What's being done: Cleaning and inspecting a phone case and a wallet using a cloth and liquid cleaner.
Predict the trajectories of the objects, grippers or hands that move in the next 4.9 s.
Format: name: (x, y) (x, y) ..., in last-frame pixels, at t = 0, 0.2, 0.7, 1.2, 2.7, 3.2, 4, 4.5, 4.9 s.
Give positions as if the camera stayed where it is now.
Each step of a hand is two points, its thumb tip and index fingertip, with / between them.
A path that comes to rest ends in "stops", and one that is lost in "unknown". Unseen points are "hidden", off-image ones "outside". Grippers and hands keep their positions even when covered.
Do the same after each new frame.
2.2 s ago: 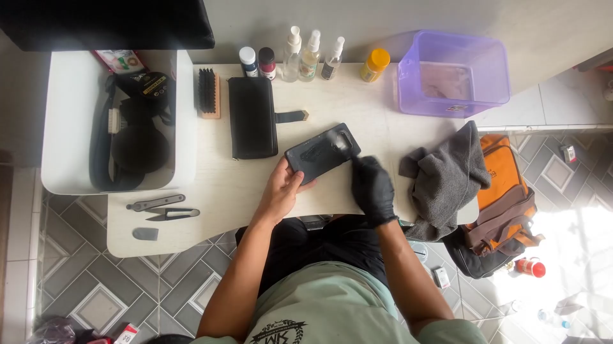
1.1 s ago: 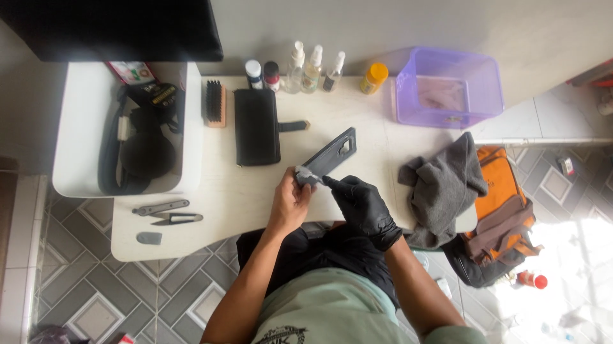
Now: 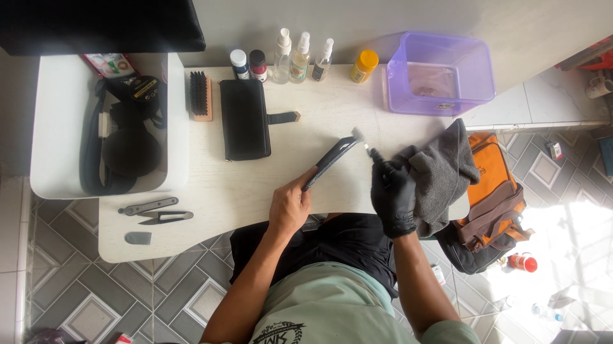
black phone case: (329, 161) (327, 155) (321, 157) (310, 156) (312, 148) stops
clear toothbrush: (372, 154) (329, 191) (428, 99) (452, 69) (314, 180) (329, 180) (355, 153) (363, 153) (344, 147)
left hand: (307, 185)/(316, 169) (311, 182)/(312, 186) (306, 180)/(305, 166) (291, 174)/(294, 156) (299, 182)/(295, 154) (292, 170)/(293, 151) stops
right hand: (374, 164)/(371, 157) (329, 194)/(326, 189) (431, 94)/(428, 93) (466, 69)/(454, 66) (317, 190)/(311, 175) (332, 192)/(327, 178) (359, 163)/(355, 149) (366, 164)/(363, 148) (341, 152)/(336, 139)

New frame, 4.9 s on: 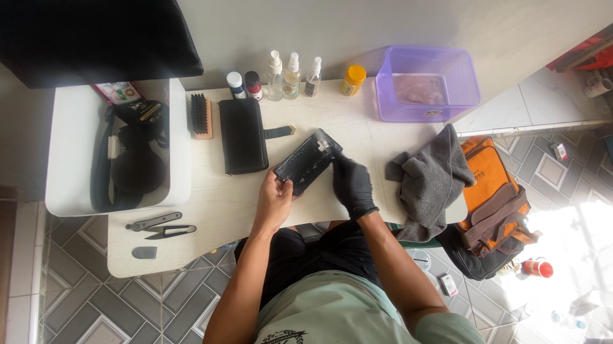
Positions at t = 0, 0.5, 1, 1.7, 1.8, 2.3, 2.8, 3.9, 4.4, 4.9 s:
black phone case: (308, 161) (308, 161) (307, 160) (309, 161) (308, 160) (309, 163) (309, 162) (307, 159) (319, 163) (324, 166)
clear toothbrush: (338, 157) (340, 151) (342, 157) (333, 163) (327, 168) (343, 155) (336, 181) (354, 169) (422, 88) (428, 119)
left hand: (289, 180)/(285, 163) (289, 181)/(284, 164) (291, 180)/(286, 162) (291, 181)/(286, 162) (291, 181)/(286, 163) (288, 182)/(283, 164) (290, 179)/(287, 163) (286, 178)/(285, 164) (300, 188)/(303, 177) (308, 186)/(313, 175)
right hand: (335, 161)/(331, 149) (344, 161)/(339, 147) (342, 163)/(336, 152) (335, 170)/(327, 162) (329, 174)/(321, 166) (349, 165)/(342, 150) (340, 193)/(333, 179) (357, 177)/(353, 171) (426, 92)/(420, 87) (436, 132)/(429, 117)

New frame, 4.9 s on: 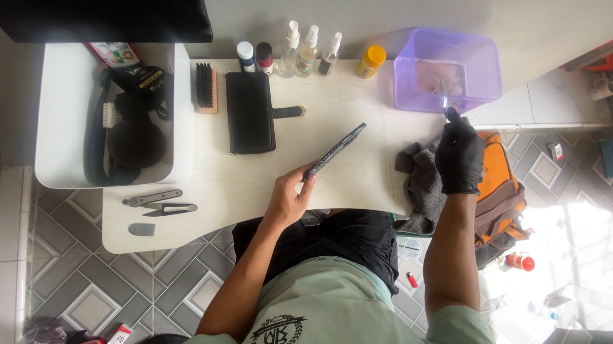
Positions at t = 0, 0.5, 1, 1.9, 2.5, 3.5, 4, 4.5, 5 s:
black phone case: (334, 152) (333, 153) (334, 151) (332, 155) (350, 145) (332, 158) (326, 155) (312, 158) (305, 154)
clear toothbrush: (446, 110) (359, 167) (343, 177) (376, 150) (385, 150) (345, 190) (347, 183) (343, 172) (334, 176)
left hand: (317, 172)/(322, 161) (316, 173)/(320, 164) (315, 173)/(320, 166) (315, 175)/(320, 167) (340, 158)/(338, 151) (334, 159)/(336, 151) (321, 171)/(326, 166) (301, 178)/(305, 171) (295, 174)/(298, 171)
right hand: (453, 124)/(447, 108) (362, 182)/(359, 176) (346, 189)/(347, 186) (382, 157)/(376, 144) (390, 160)/(389, 146) (356, 202)/(351, 184) (353, 192)/(346, 177) (346, 184)/(341, 177) (338, 187)/(336, 184)

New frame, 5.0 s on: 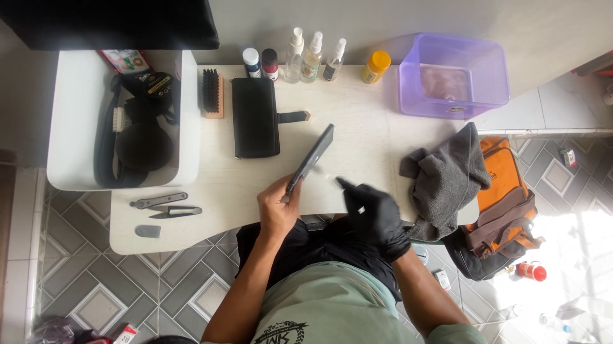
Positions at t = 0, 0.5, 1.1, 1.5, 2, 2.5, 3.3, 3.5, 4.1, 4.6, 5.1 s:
black phone case: (311, 160) (317, 164) (316, 164) (324, 171) (330, 181) (333, 172) (322, 171) (321, 169) (306, 183) (320, 167) (308, 156)
clear toothbrush: (340, 182) (340, 176) (331, 184) (371, 145) (339, 170) (368, 172) (355, 185) (358, 181) (356, 181) (463, 82) (443, 106)
left hand: (300, 179)/(304, 176) (305, 182)/(308, 178) (307, 181)/(309, 181) (310, 187)/(312, 185) (339, 184)/(343, 181) (333, 172)/(338, 165) (332, 168)/(334, 163) (324, 169)/(328, 164) (309, 185)/(308, 183) (291, 196)/(324, 167) (306, 186)/(282, 159)
right hand: (343, 193)/(342, 190) (342, 186)/(339, 180) (336, 191)/(331, 181) (372, 155)/(370, 137) (337, 180)/(335, 159) (377, 186)/(373, 168) (360, 194)/(358, 176) (361, 193)/(359, 174) (358, 189)/(354, 179) (473, 73)/(469, 72) (446, 112)/(440, 104)

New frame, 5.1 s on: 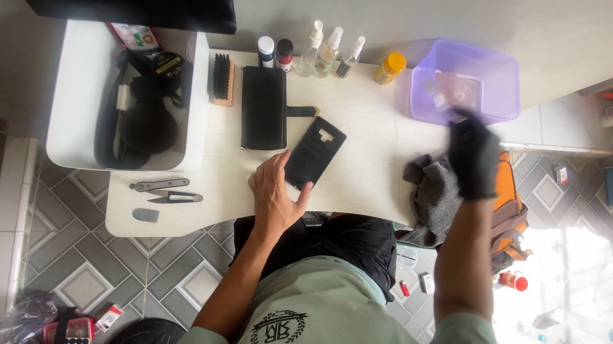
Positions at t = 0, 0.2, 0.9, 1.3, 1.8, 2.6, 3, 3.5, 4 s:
clear toothbrush: (454, 115) (334, 180) (318, 157) (327, 139) (363, 144) (330, 182) (339, 179) (322, 168) (333, 190)
left hand: (310, 182)/(288, 153) (312, 192)/(282, 151) (309, 193)/(278, 152) (309, 193)/(278, 152) (310, 192)/(279, 153) (308, 194)/(280, 155) stops
right hand: (456, 121)/(451, 112) (340, 186)/(333, 177) (331, 158)/(328, 156) (339, 142)/(339, 144) (373, 153)/(365, 148) (341, 185)/(334, 179) (353, 182)/(343, 177) (333, 176)/(326, 174) (341, 191)/(333, 188)

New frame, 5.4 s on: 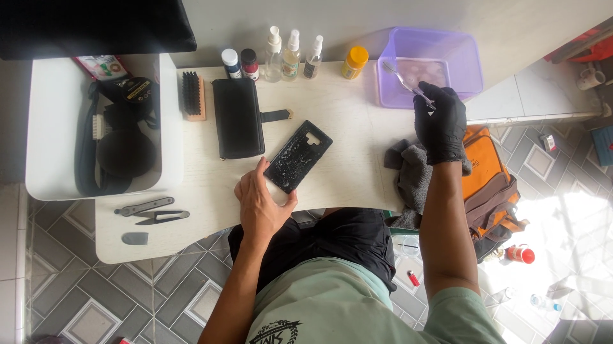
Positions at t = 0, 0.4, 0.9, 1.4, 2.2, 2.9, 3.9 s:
black phone case: (298, 156) (299, 156) (297, 156) (285, 158) (286, 160) (289, 157) (292, 151)
grey cloth: (411, 177) (411, 177) (358, 185) (298, 181) (305, 177) (310, 172) (277, 200)
left hand: (292, 196)/(263, 159) (292, 191)/(264, 161) (290, 197)/(263, 159) (286, 199)/(260, 156) (291, 197)/(259, 155) (293, 191)/(261, 157) (291, 225)/(299, 192)
right hand: (419, 97)/(421, 83) (452, 116)/(490, 95) (362, 190)/(357, 173) (305, 164)/(297, 141) (302, 168)/(290, 150) (318, 157)/(316, 136) (306, 221)/(284, 193)

